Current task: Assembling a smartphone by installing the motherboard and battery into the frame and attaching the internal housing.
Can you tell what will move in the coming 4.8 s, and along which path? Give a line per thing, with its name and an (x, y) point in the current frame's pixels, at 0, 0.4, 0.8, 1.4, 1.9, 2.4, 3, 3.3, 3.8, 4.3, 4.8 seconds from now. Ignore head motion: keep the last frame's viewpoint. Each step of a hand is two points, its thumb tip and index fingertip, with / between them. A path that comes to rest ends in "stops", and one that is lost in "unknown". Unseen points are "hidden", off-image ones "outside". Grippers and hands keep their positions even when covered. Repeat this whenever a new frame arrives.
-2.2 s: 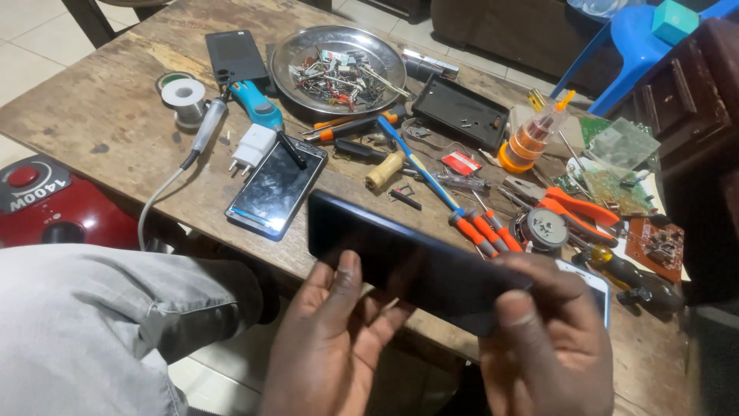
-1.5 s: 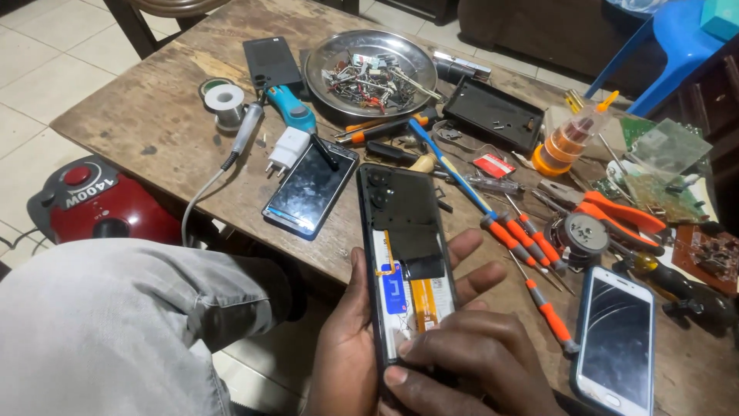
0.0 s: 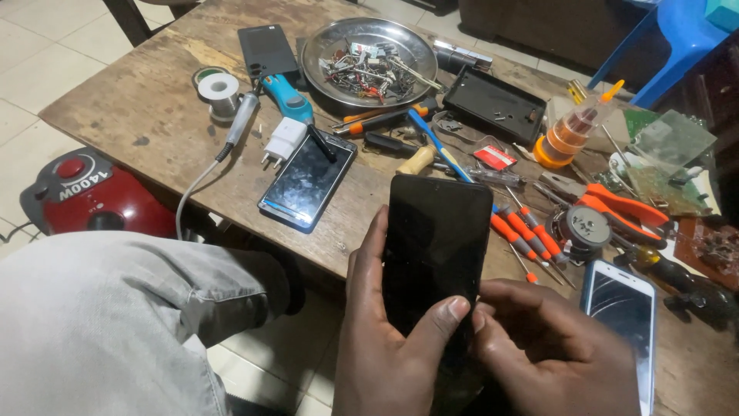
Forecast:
black smartphone with open back: (432, 273) (439, 278) (437, 277) (445, 292) (438, 290) (430, 290) (423, 270) (437, 274) (432, 275) (455, 298) (468, 309)
left hand: (460, 301)/(386, 207) (464, 307)/(390, 211) (460, 306)/(387, 210) (468, 308)/(405, 226) (461, 309)/(398, 223) (450, 304)/(388, 224) (432, 278)/(384, 226) (446, 291)/(397, 226) (450, 290)/(399, 218) (466, 300)/(430, 231) (495, 324)/(451, 228)
right hand: (473, 314)/(477, 290) (479, 316)/(474, 294) (476, 313)/(473, 293) (492, 324)/(481, 299) (483, 319)/(475, 304) (466, 319)/(459, 298) (440, 325)/(457, 278) (452, 317)/(478, 267) (456, 315)/(468, 273) (498, 305)/(485, 287) (510, 310)/(502, 315)

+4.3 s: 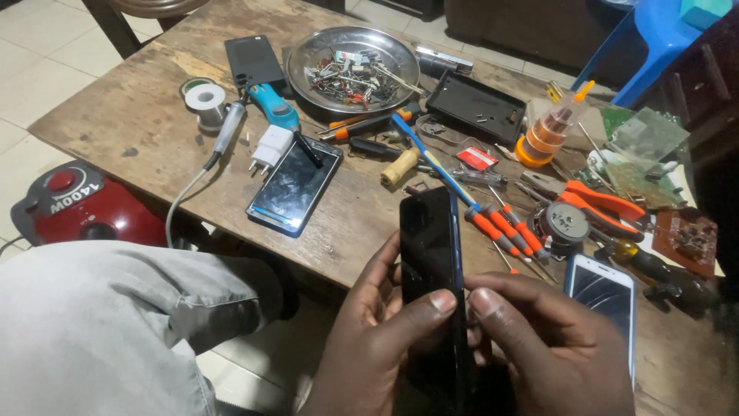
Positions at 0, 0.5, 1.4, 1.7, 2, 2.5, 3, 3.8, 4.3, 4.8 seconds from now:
black smartphone with open back: (435, 295) (449, 305) (452, 307) (453, 310) (440, 303) (431, 292) (436, 298) (440, 314) (445, 320) (444, 318)
left hand: (442, 296)/(411, 231) (468, 317)/(430, 228) (468, 322)/(438, 234) (470, 322)/(442, 233) (462, 312)/(417, 227) (460, 317)/(394, 223) (464, 317)/(397, 229) (468, 320)/(422, 245) (472, 322)/(430, 250) (467, 319)/(427, 249)
right hand: (476, 301)/(465, 283) (491, 306)/(484, 310) (491, 310)/(486, 316) (490, 311)/(485, 320) (482, 310)/(474, 308) (476, 311)/(474, 308) (483, 311)/(475, 307) (485, 309)/(476, 306) (489, 311)/(481, 305) (485, 311)/(474, 303)

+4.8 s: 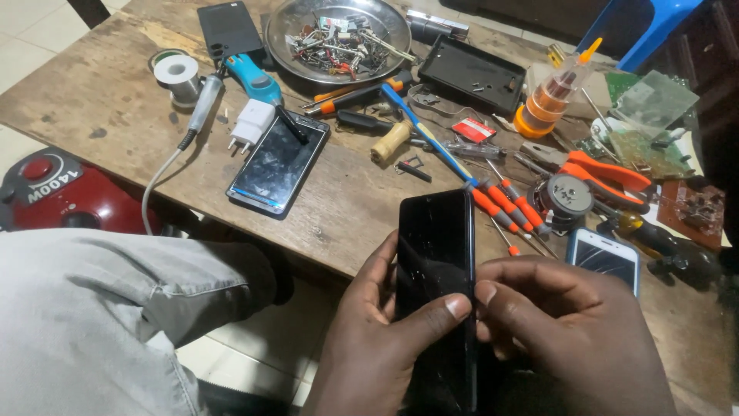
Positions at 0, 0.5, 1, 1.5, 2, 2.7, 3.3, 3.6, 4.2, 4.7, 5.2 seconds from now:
left hand: (460, 301)/(417, 228) (460, 310)/(395, 225) (462, 319)/(399, 228) (464, 319)/(402, 228) (460, 300)/(422, 229) (463, 303)/(423, 226) (461, 303)/(421, 222) (458, 304)/(412, 220) (456, 300)/(402, 211) (455, 301)/(396, 211) (452, 301)/(392, 212)
right hand: (480, 292)/(468, 284) (468, 285)/(468, 296) (473, 284)/(479, 282) (488, 269)/(487, 258) (486, 286)/(479, 281) (484, 288)/(481, 286) (481, 288)/(478, 283) stops

